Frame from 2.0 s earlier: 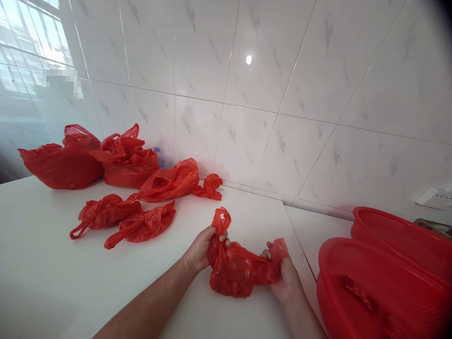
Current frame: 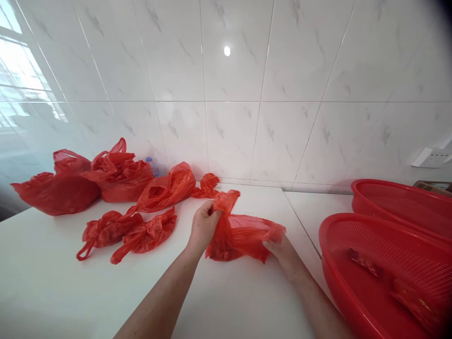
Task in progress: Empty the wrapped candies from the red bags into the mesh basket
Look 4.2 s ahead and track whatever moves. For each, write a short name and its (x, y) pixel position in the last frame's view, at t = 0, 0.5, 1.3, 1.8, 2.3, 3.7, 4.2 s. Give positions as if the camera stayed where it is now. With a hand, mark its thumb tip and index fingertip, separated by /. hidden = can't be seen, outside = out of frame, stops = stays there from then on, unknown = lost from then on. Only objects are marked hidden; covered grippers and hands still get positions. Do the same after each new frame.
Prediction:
red plastic bag with candies: (237, 236) (249, 227) (249, 237) (249, 241) (247, 248) (257, 282) (263, 282)
left hand: (224, 211)/(223, 214) (222, 201)/(221, 196) (213, 218)/(215, 214) (216, 222)/(219, 213) (215, 220)/(220, 215) (261, 251)/(259, 246) (259, 253)/(260, 245)
right hand: (262, 239)/(262, 222) (292, 221)/(280, 219) (288, 223)/(279, 221) (294, 227)/(278, 220) (289, 225)/(294, 234) (252, 245)/(251, 255) (262, 234)/(265, 251)

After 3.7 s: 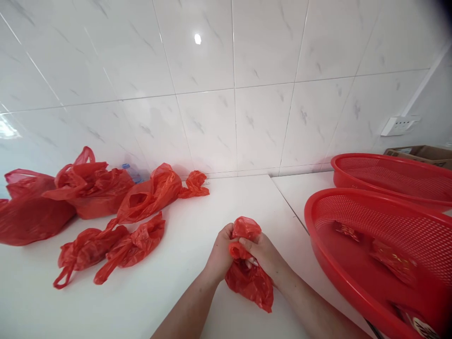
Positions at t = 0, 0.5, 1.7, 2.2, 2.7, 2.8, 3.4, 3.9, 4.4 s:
red plastic bag with candies: (249, 273) (255, 272) (254, 261) (253, 257) (240, 231) (241, 231) (232, 245) (132, 282) (90, 295)
small knotted red bag: (136, 245) (136, 245) (136, 245) (136, 245) (136, 245) (136, 245) (136, 245) (136, 245) (107, 251)
small knotted red bag: (88, 249) (88, 249) (88, 249) (88, 249) (88, 249) (88, 249) (88, 249) (88, 249) (73, 250)
left hand: (250, 241)/(248, 237) (248, 244)/(248, 236) (247, 247)/(244, 248) (236, 242)/(237, 245) (197, 221)/(195, 219) (191, 216)/(188, 205) (229, 239)/(223, 242) (150, 253)/(140, 233) (109, 250)/(71, 240)
right hand: (240, 238)/(241, 247) (250, 225)/(255, 241) (258, 237)/(250, 229) (261, 223)/(261, 220) (276, 216)/(275, 213) (279, 213)/(279, 211) (250, 232)/(250, 235) stops

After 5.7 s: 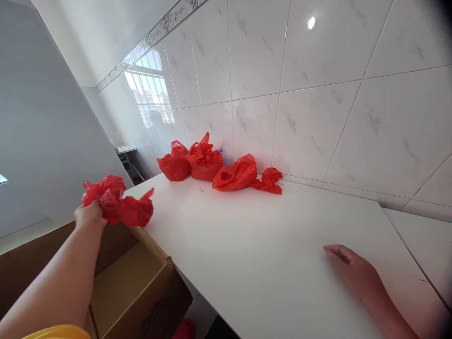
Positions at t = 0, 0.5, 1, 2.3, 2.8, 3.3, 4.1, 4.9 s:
red plastic bag with candies: hidden (54, 289) (107, 312) hidden hidden hidden hidden hidden
small knotted red bag: hidden (71, 242) (121, 294) hidden hidden hidden hidden hidden
small knotted red bag: hidden (47, 249) (81, 315) hidden hidden hidden hidden hidden
crumpled thin red plastic bag: (269, 181) (269, 181) (269, 181) (269, 181) (269, 181) (271, 177) (327, 237) (299, 218)
right hand: (329, 253)/(325, 251) (328, 255)/(326, 254) (328, 252)/(324, 251) (333, 251)/(324, 250) (332, 251)/(324, 250) (331, 249)/(325, 253) (339, 233)/(333, 233) (351, 242)/(359, 251)

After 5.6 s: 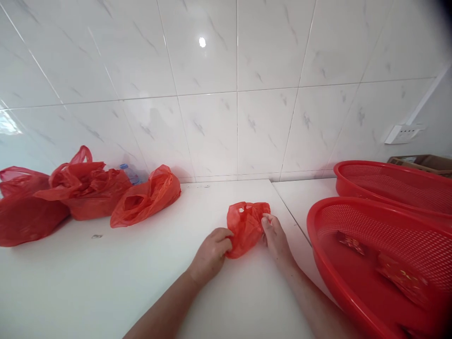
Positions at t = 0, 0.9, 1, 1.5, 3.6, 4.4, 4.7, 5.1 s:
crumpled thin red plastic bag: (246, 227) (240, 234) (231, 229) (237, 224) (239, 246) (238, 251) (238, 250) (234, 251)
left hand: (220, 252)/(230, 258) (211, 235)/(216, 238) (208, 231)/(210, 235) (224, 250)/(219, 226) (230, 249)/(232, 235) (221, 244)/(222, 232) (216, 236)/(219, 233) (217, 235)/(221, 229)
right hand: (263, 220)/(261, 217) (271, 228)/(268, 219) (271, 224)/(268, 216) (260, 240)/(255, 239) (248, 242)/(249, 233) (269, 217)/(259, 216) (269, 218)/(261, 214) (245, 246)/(241, 240)

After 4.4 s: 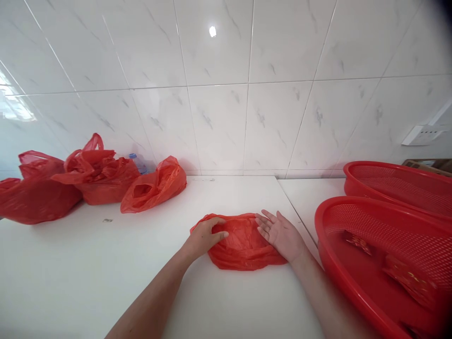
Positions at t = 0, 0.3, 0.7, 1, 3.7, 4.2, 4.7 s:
crumpled thin red plastic bag: (242, 242) (242, 241) (238, 242) (239, 241) (234, 235) (236, 237) (238, 238)
bunch of red wrapped candies: (403, 274) (403, 274) (403, 274) (403, 274) (374, 252) (355, 250) (299, 242)
left hand: (225, 234)/(226, 223) (221, 227)/(223, 224) (222, 226)/(225, 220) (219, 223)/(225, 216) (199, 216)/(193, 207) (194, 216)/(189, 211) (195, 217)/(196, 222)
right hand: (274, 212)/(264, 210) (274, 212)/(266, 208) (249, 238)/(245, 232) (258, 227)/(252, 232) (394, 269)/(397, 267) (363, 256)/(362, 254) unknown

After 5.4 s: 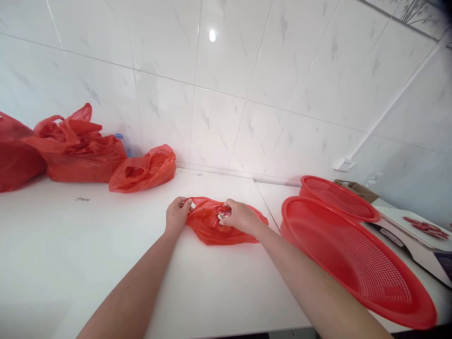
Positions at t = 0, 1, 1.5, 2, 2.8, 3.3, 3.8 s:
crumpled thin red plastic bag: (215, 224) (225, 225) (226, 225) (229, 226) (218, 224) stops
bunch of red wrapped candies: (223, 216) (222, 228) (222, 228) (222, 228) (222, 221) stops

